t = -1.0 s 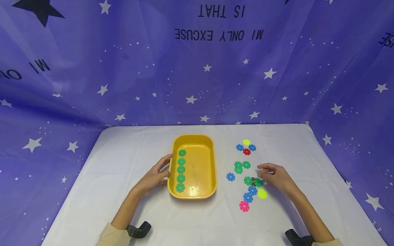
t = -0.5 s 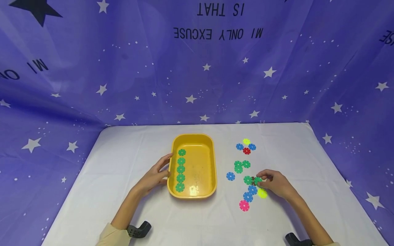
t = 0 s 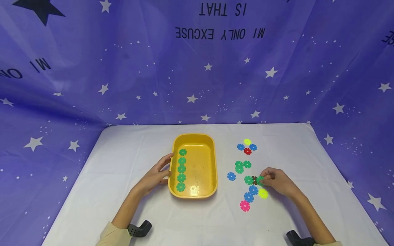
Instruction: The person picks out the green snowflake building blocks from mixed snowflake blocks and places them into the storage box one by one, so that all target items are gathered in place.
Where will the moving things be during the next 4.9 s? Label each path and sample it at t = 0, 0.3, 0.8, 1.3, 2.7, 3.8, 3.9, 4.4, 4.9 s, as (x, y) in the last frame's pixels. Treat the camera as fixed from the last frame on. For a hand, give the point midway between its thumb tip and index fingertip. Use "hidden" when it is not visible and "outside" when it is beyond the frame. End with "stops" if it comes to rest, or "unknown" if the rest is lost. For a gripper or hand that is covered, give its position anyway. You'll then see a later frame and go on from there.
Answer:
green snowflake block: (261, 180) (252, 174) (214, 172) (194, 179) (189, 186) stops
right hand: (260, 181) (252, 173) (214, 171) (194, 179) (189, 186) (210, 163) (220, 161) (249, 172) (248, 180)

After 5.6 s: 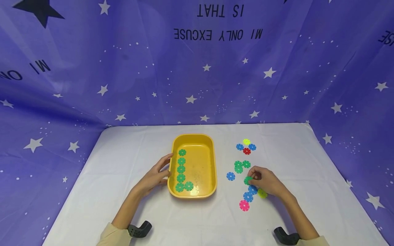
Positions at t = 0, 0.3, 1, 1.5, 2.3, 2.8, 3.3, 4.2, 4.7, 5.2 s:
green snowflake block: (248, 180) (245, 178) (208, 170) (194, 169) (190, 174) stops
right hand: (248, 181) (245, 178) (207, 168) (193, 167) (191, 172) (191, 174) (190, 173) (229, 162) (240, 169) (239, 169)

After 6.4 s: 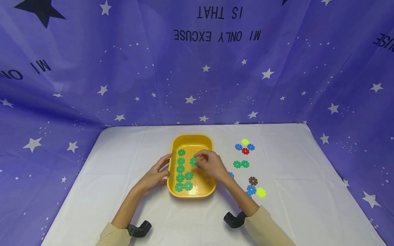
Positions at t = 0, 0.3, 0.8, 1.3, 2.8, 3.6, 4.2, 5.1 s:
green snowflake block: (237, 164) (237, 164) (237, 164) (237, 164) (237, 164) (237, 164) (225, 149) (191, 154)
right hand: (194, 161) (191, 161) (189, 163) (189, 165) (237, 163) (237, 165) (223, 149) (190, 153)

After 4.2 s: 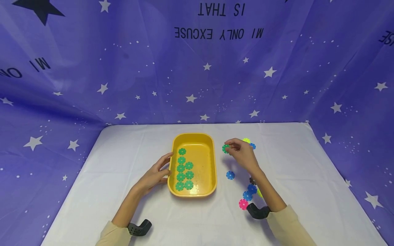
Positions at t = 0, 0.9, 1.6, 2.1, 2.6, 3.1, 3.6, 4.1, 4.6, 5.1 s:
green snowflake block: (226, 148) (192, 153) (190, 156) stops
green snowflake block: (246, 163) (246, 163) (246, 163) (246, 163) (246, 163) (246, 163) (246, 163) (246, 164) (246, 163) (238, 161)
right hand: (224, 148) (190, 152) (190, 154) (189, 156) (194, 149) (229, 148) (247, 162) (248, 163) (247, 165) (240, 160)

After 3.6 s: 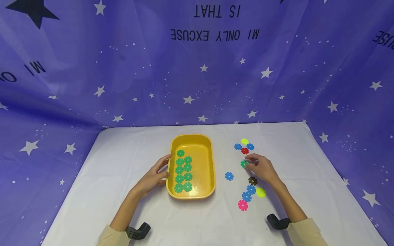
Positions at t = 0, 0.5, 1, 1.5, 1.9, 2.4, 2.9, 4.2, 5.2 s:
green snowflake block: (244, 164) (245, 164) (244, 164) (237, 161) (216, 152) (198, 150) (190, 149) (187, 151) (187, 152)
right hand: (246, 163) (246, 164) (245, 166) (238, 160) (216, 150) (197, 149) (189, 148) stops

